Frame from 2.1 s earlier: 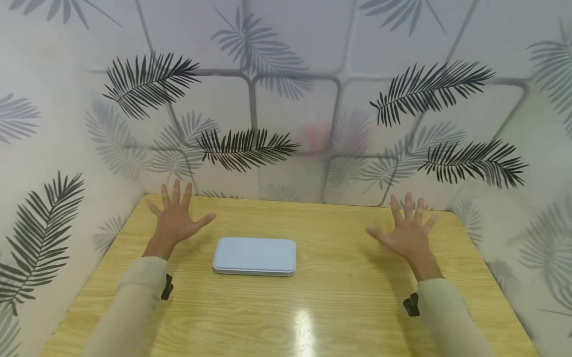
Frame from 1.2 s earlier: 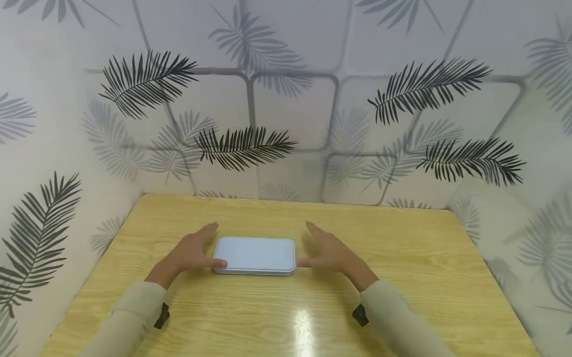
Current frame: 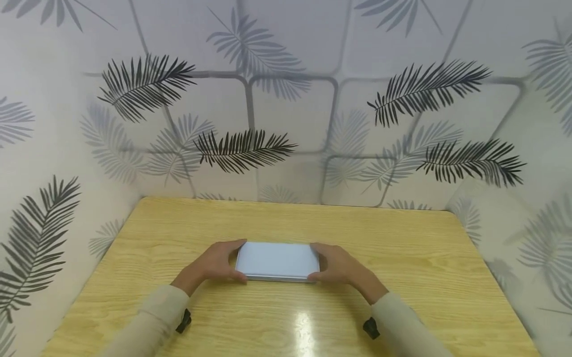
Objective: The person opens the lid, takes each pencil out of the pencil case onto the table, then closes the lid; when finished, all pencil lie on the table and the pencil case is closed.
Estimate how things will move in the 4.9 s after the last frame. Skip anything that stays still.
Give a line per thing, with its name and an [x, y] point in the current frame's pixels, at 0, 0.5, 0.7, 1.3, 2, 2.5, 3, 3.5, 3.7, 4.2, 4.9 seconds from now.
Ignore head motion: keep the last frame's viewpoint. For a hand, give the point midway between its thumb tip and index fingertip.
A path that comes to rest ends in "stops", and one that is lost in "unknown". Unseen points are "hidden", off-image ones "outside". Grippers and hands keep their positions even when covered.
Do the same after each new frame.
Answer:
light blue pencil case: [277, 261] [285, 262] [284, 262] [285, 262] [286, 262] [285, 261] [288, 255] [289, 250] [289, 250] [289, 252] hidden
right hand: [309, 254] [315, 254] [308, 255] [289, 262] [287, 260] [291, 254] [316, 223] [319, 224] [316, 229] [313, 228] [305, 253]

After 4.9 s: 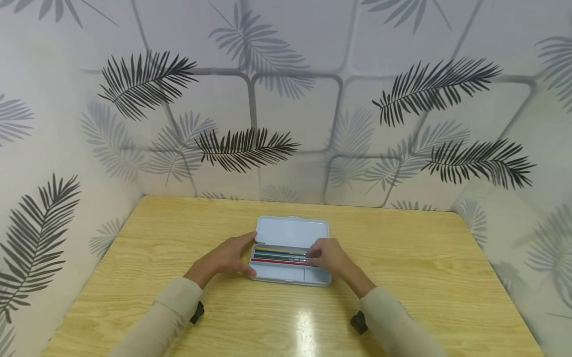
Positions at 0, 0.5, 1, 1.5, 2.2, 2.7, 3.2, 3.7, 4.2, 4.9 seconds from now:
dark brown striped pencil: hidden [285, 255] [286, 252] [318, 236] [361, 249] [361, 255] stops
right hand: [307, 253] [307, 254] [308, 251] [329, 246] [358, 250] [362, 254] [332, 242] [305, 250] [301, 255] [305, 249]

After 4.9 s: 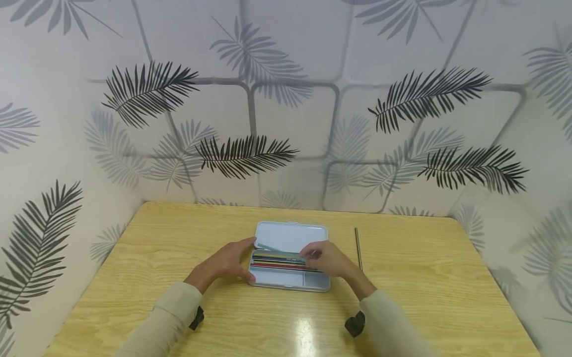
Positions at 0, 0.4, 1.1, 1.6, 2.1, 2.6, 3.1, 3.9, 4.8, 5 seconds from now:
teal green pencil: [290, 254] [312, 240] [366, 251] [373, 261] [365, 260] stops
red pencil: [287, 268] [287, 268] [287, 268] [287, 268] [287, 268] [287, 268] [287, 268] [287, 267] [331, 243] [352, 249]
right hand: [304, 254] [325, 247] [361, 247] [369, 258] [349, 246] [309, 256] [299, 261] [295, 262] [332, 245] [348, 244]

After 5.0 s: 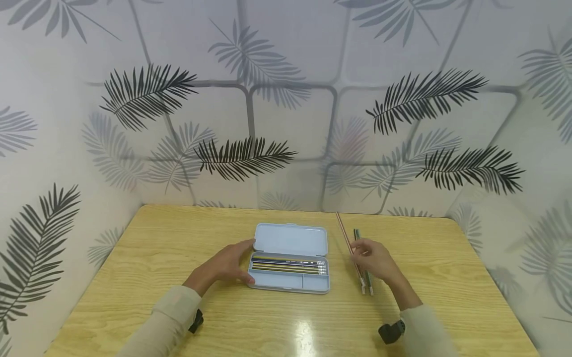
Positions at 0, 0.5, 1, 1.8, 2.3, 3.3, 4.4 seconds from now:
red pencil: [351, 250] [376, 261] stops
yellow pencil: [287, 268] [287, 268] [287, 268] [287, 268] [285, 268] [289, 258] [373, 252]
right hand: [347, 245] [371, 257] [347, 248] [298, 263] [293, 264] [297, 258] [367, 246]

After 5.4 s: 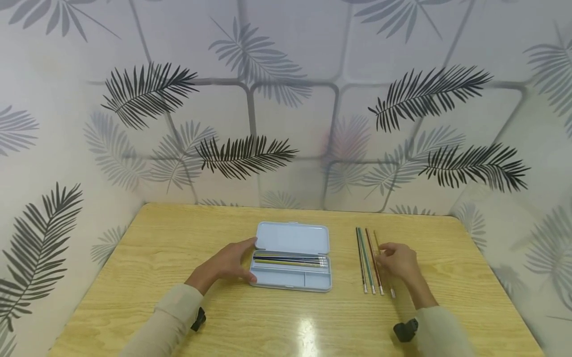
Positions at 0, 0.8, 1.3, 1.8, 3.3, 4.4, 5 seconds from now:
dark blue pencil: [289, 259] [289, 259] [285, 259] [286, 259] [384, 255] [390, 264] [390, 264]
right hand: [371, 247] [298, 253] [294, 253] [293, 254] [377, 247] [344, 247] [305, 257]

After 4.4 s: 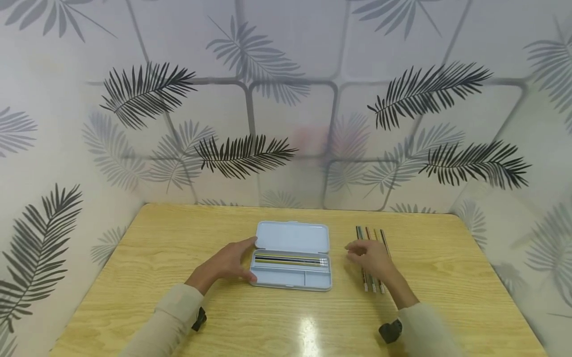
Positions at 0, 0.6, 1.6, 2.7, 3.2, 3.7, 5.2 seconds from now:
yellow pencil: [290, 264] [290, 264] [287, 263] [327, 238] [383, 250] [398, 263] [398, 264]
right hand: [344, 246] [305, 256] [298, 257] [331, 241] [374, 245] [393, 260] [301, 252]

